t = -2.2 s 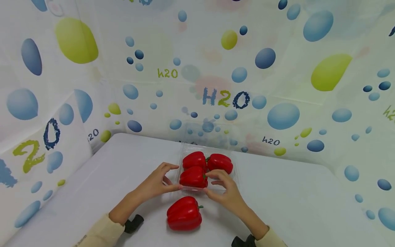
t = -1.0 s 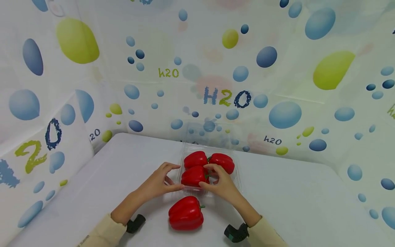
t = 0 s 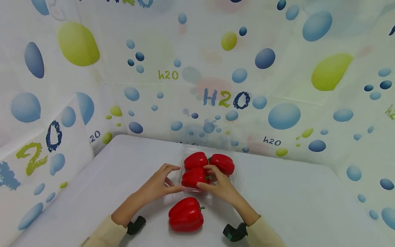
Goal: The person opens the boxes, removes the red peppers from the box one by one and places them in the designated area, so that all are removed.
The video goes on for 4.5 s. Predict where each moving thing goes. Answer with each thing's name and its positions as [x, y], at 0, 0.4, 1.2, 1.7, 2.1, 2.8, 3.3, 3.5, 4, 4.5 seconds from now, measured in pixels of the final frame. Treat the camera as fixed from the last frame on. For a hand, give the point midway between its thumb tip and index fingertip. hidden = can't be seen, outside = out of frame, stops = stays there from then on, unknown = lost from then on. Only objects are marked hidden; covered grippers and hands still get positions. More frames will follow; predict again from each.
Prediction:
right hand: [196, 177] [198, 175] [199, 173] stops

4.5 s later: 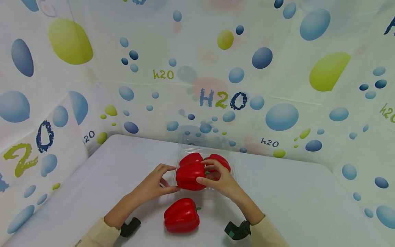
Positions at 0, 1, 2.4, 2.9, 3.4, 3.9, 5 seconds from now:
red bell pepper: [191, 176] [189, 179] [179, 189] [177, 192] [174, 197] [171, 203] [163, 217]
right hand: [195, 172] [193, 174] [184, 182] [182, 185] [180, 189] [178, 194] [169, 206]

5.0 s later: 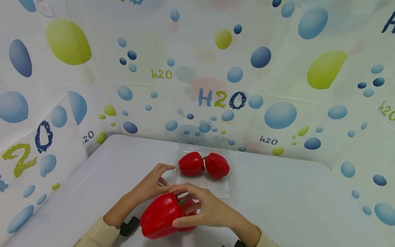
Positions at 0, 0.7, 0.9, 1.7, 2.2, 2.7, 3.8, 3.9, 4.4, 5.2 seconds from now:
red bell pepper: [162, 215] [157, 226] [156, 228] [153, 236] [153, 239] stops
right hand: [168, 205] [163, 215] [161, 217] [156, 230] [154, 238] [154, 246] outside outside [160, 240] [167, 223]

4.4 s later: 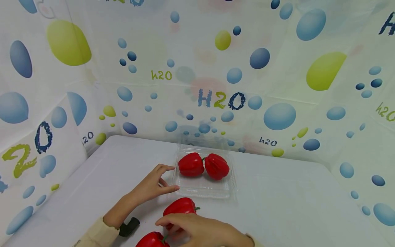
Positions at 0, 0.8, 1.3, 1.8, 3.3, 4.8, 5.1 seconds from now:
right hand: [159, 241] [167, 224] [173, 208] [176, 203] [193, 186] [203, 174] [206, 171]

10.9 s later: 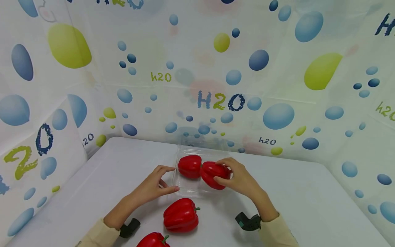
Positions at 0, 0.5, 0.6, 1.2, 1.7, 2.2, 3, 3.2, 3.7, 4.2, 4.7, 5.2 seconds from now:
red bell pepper: [215, 176] [216, 176] [216, 177] [217, 180] [218, 183] [218, 187] [219, 195] [219, 198] [219, 203] [218, 209] [219, 213] [219, 219]
right hand: [210, 172] [211, 174] [211, 174] [212, 177] [214, 180] [214, 183] [214, 191] [214, 194] [214, 198] [212, 205] [212, 209] [213, 216]

